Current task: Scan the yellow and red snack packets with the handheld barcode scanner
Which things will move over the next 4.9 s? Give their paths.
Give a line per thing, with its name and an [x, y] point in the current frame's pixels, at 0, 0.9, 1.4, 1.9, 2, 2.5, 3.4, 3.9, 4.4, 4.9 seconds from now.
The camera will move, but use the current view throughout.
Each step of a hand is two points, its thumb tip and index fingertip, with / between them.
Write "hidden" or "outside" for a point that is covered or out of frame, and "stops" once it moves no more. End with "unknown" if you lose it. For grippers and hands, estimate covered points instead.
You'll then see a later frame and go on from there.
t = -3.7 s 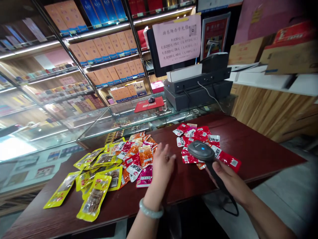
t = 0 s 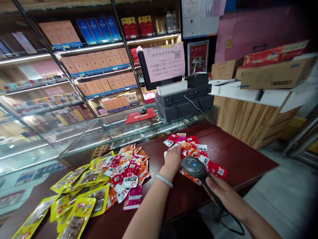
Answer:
handheld barcode scanner: [197, 171] [193, 169] [188, 169] [189, 170] [189, 171] [180, 174] [185, 150] [181, 155] [160, 169] [178, 168]
red and white snack packet: [171, 153] [168, 162] [131, 169] [132, 176] [132, 176] [132, 176] hidden hidden hidden hidden
red and white snack packet: hidden [168, 175] [168, 175] [170, 171] [166, 172] [153, 169] [129, 179] [129, 179] hidden hidden
red and white snack packet: [171, 140] [171, 140] [171, 140] [171, 140] [171, 140] [171, 140] [172, 139] [163, 152] [147, 166] [134, 180]
left hand: [186, 158]/[183, 146] [166, 168]/[161, 160] [134, 170]/[121, 163] [170, 180]/[163, 170] [167, 179]/[160, 170] [152, 173]/[144, 167] [172, 142]/[166, 138] [165, 158]/[157, 152] [148, 175]/[138, 169] [155, 169]/[148, 160]
right hand: [205, 176]/[196, 168] [199, 176]/[190, 172] [195, 174]/[187, 174] [196, 177]/[187, 175] [196, 177]/[186, 174] [188, 181]/[181, 173] [189, 152]/[185, 160] [186, 160]/[182, 165] [164, 174]/[167, 185] [183, 174]/[181, 181]

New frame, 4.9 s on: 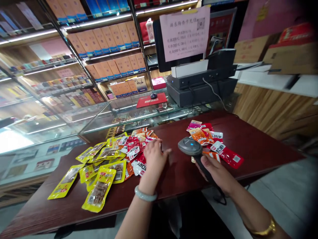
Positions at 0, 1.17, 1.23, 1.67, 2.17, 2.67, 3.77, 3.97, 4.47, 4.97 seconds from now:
handheld barcode scanner: [193, 149] hidden hidden [209, 155] [220, 153] [220, 151] [223, 149] [223, 150] [214, 146] [211, 147]
orange snack packet: [210, 157] [170, 142] [168, 142] [172, 144] [172, 144] [172, 144] [172, 144] [172, 144] [172, 144] hidden
orange snack packet: [199, 135] [199, 135] [199, 135] [199, 135] [198, 138] [193, 144] [165, 150] stops
red and white snack packet: hidden hidden hidden hidden [207, 132] [207, 132] [207, 132] [203, 135] [193, 143] hidden
left hand: [167, 150]/[161, 141] [164, 143]/[167, 145] [161, 143]/[163, 144] [182, 142]/[180, 133] [202, 150]/[202, 146] [194, 152]/[184, 145] [201, 141]/[191, 134] [199, 141]/[189, 135] [192, 148]/[184, 142] [177, 138]/[170, 133]

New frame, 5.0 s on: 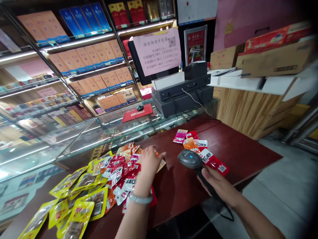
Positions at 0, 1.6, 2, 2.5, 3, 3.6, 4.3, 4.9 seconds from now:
handheld barcode scanner: [193, 162] hidden [213, 159] [201, 158] [206, 165] [233, 164] [208, 168] [222, 166]
orange snack packet: [190, 144] [190, 144] [190, 148] [180, 154] [161, 162] stops
red and white snack packet: [214, 162] [214, 162] [214, 162] [214, 162] [214, 162] [204, 153] [161, 158] [168, 161]
red and white snack packet: hidden hidden hidden hidden hidden [201, 160] [201, 160] [192, 144]
left hand: [162, 153]/[156, 148] [184, 156]/[175, 151] [192, 150]/[181, 146] [185, 159]/[174, 153] [181, 161]/[175, 152] [203, 162]/[194, 153] [164, 153]/[155, 148] [188, 144]/[189, 146]

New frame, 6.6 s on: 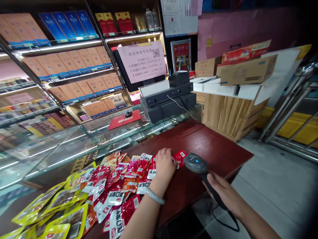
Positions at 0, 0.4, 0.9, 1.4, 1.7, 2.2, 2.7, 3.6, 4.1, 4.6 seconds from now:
handheld barcode scanner: [198, 166] [201, 165] [183, 172] [170, 174] [175, 173] [184, 165] [180, 166] [174, 172] stops
red and white snack packet: [143, 164] [143, 164] [143, 164] [143, 164] [143, 164] [143, 164] [143, 164] [141, 153] [149, 152] [168, 152]
red and white snack packet: [178, 159] [177, 160] [156, 165] [155, 170] [159, 168] [160, 165] [166, 161] stops
left hand: [178, 159]/[174, 153] [175, 161]/[169, 157] [156, 169]/[150, 167] [149, 173]/[143, 173] [163, 173]/[153, 166] [163, 167]/[157, 165] [163, 157]/[159, 151] [138, 153]/[141, 155] [149, 152]/[151, 156] [152, 165]/[144, 163]
right hand: [206, 172]/[197, 172] [210, 173]/[201, 174] [190, 179]/[183, 180] [176, 180]/[172, 185] [180, 181]/[176, 181] [191, 171]/[186, 173] [186, 171]/[182, 175] [180, 179]/[174, 181] stops

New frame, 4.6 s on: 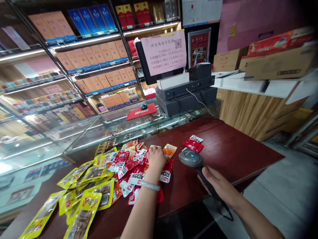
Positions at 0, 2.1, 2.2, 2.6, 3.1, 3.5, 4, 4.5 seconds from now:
handheld barcode scanner: [194, 161] hidden [197, 161] [198, 156] [194, 157] [196, 158] [198, 157] [200, 155]
pink snack packet: hidden [154, 153] [154, 153] [154, 153] [154, 153] [156, 150] [162, 144] [174, 147]
red and white snack packet: [166, 171] [177, 161] [177, 160] [183, 148] [181, 144] stops
left hand: [168, 155]/[161, 152] [178, 161]/[171, 158] [177, 161]/[171, 157] [182, 149]/[178, 146] [158, 153]/[150, 150] [156, 151]/[153, 146] [160, 138]/[162, 141] [181, 150]/[174, 146]

